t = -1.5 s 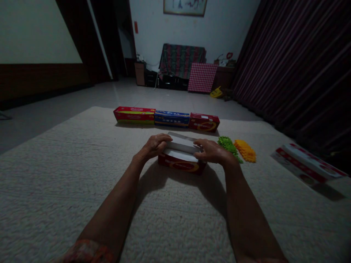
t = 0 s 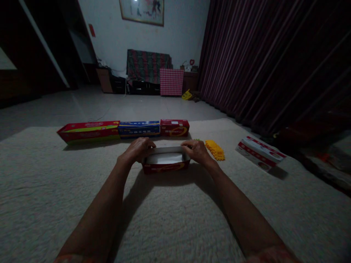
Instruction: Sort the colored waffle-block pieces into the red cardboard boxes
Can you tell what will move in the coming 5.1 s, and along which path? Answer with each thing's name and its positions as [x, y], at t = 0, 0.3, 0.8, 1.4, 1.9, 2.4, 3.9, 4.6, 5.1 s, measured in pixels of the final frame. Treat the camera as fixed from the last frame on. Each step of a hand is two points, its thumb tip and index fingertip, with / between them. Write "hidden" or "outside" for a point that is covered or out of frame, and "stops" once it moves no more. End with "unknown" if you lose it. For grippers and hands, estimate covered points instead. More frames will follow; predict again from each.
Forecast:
green square frame waffle block: hidden hidden [203, 154] [203, 154] [203, 154] [205, 158] [159, 160] stops
right hand: [184, 146]/[179, 147] [186, 144]/[183, 145] [196, 135]/[192, 137] [210, 159]/[204, 155] [209, 161]/[211, 162] [206, 155]/[203, 154] [163, 156]/[164, 158] [169, 160]/[167, 163] [203, 145]/[201, 146]

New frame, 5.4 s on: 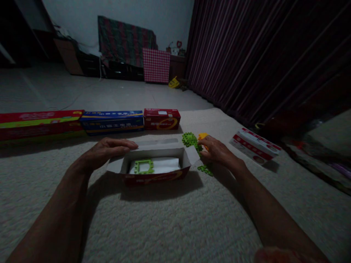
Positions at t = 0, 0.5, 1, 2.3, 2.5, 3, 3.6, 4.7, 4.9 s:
green square grid waffle block: [199, 150] [200, 151] [202, 164] [173, 157] [173, 157] [169, 164] stops
right hand: [203, 151]/[197, 145] [205, 150]/[200, 147] [204, 158]/[202, 158] [176, 166]/[172, 156] [178, 167]/[175, 157] [180, 155]/[182, 154] [180, 166]/[181, 171] [204, 152]/[197, 144] [200, 151]/[195, 146]

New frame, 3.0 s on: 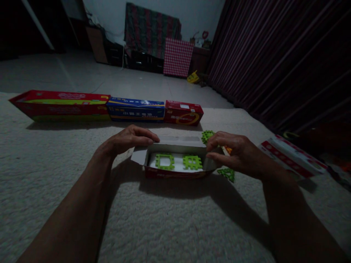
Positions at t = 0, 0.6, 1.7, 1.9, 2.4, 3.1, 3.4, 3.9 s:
green square frame waffle block: hidden hidden [220, 150] [220, 148] [224, 163] [216, 169] [226, 162] [190, 152]
right hand: [207, 154]/[208, 153] [203, 166]/[204, 171] [226, 154]/[219, 145] [222, 153]/[216, 147] [226, 155]/[223, 155] [219, 175]/[214, 165] [228, 165]/[224, 157] [194, 162]/[191, 149]

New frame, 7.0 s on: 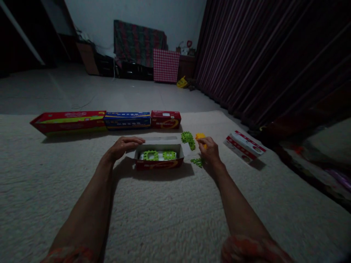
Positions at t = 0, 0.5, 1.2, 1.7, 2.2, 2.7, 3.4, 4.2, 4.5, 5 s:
red cardboard box with white interior: [159, 156] [160, 156] [161, 157] [160, 157] [150, 154] stops
green square grid waffle block: [192, 145] [192, 145] [192, 145] [191, 145] [190, 145] [189, 145] [190, 152] [190, 153] [190, 154] [192, 153]
left hand: [140, 145]/[142, 144] [141, 146]/[142, 146] [140, 147]/[143, 145] [140, 147]/[144, 144] [129, 143]/[132, 142] stops
right hand: [200, 143]/[196, 141] [198, 147]/[193, 143] [198, 137]/[195, 138] [184, 151]/[181, 148] [175, 142]/[174, 145] [193, 144]/[189, 140] [195, 153]/[190, 148] [194, 157]/[186, 150] [190, 158]/[186, 152] [192, 155]/[190, 148]

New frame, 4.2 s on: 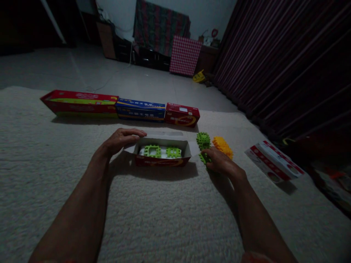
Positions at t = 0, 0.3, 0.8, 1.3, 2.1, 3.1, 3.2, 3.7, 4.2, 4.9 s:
green square grid waffle block: [205, 157] [204, 158] [208, 158] [179, 147] [173, 152] stops
green square frame waffle block: hidden hidden hidden hidden hidden hidden hidden [204, 145] [204, 144] [191, 140]
right hand: [209, 164]/[201, 154] [205, 163]/[201, 156] [208, 162]/[206, 153] [179, 153]/[176, 143] [175, 146]/[174, 151] [174, 148]/[178, 156] [176, 146]/[178, 154] [212, 139]/[208, 137] [208, 144]/[205, 140] [194, 135]/[193, 134]

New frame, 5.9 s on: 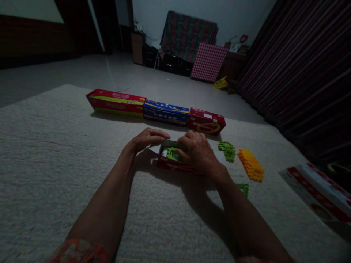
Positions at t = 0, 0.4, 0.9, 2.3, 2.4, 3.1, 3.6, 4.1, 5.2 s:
red cardboard box with white interior: [178, 160] [185, 158] stops
green square grid waffle block: [230, 155] [230, 155] [228, 154] [224, 171] [223, 170] [202, 155] [196, 159] stops
green waffle block: hidden hidden hidden [227, 148] [227, 148] [227, 148] [227, 148] [227, 148] [231, 155]
right hand: [178, 148]/[178, 146] [229, 141]/[226, 141] [234, 153]/[229, 148] [223, 171]/[228, 172] [222, 174]/[226, 172] [204, 161]/[199, 146] [205, 162]/[199, 145] [239, 142]/[234, 138] [227, 157]/[231, 154]

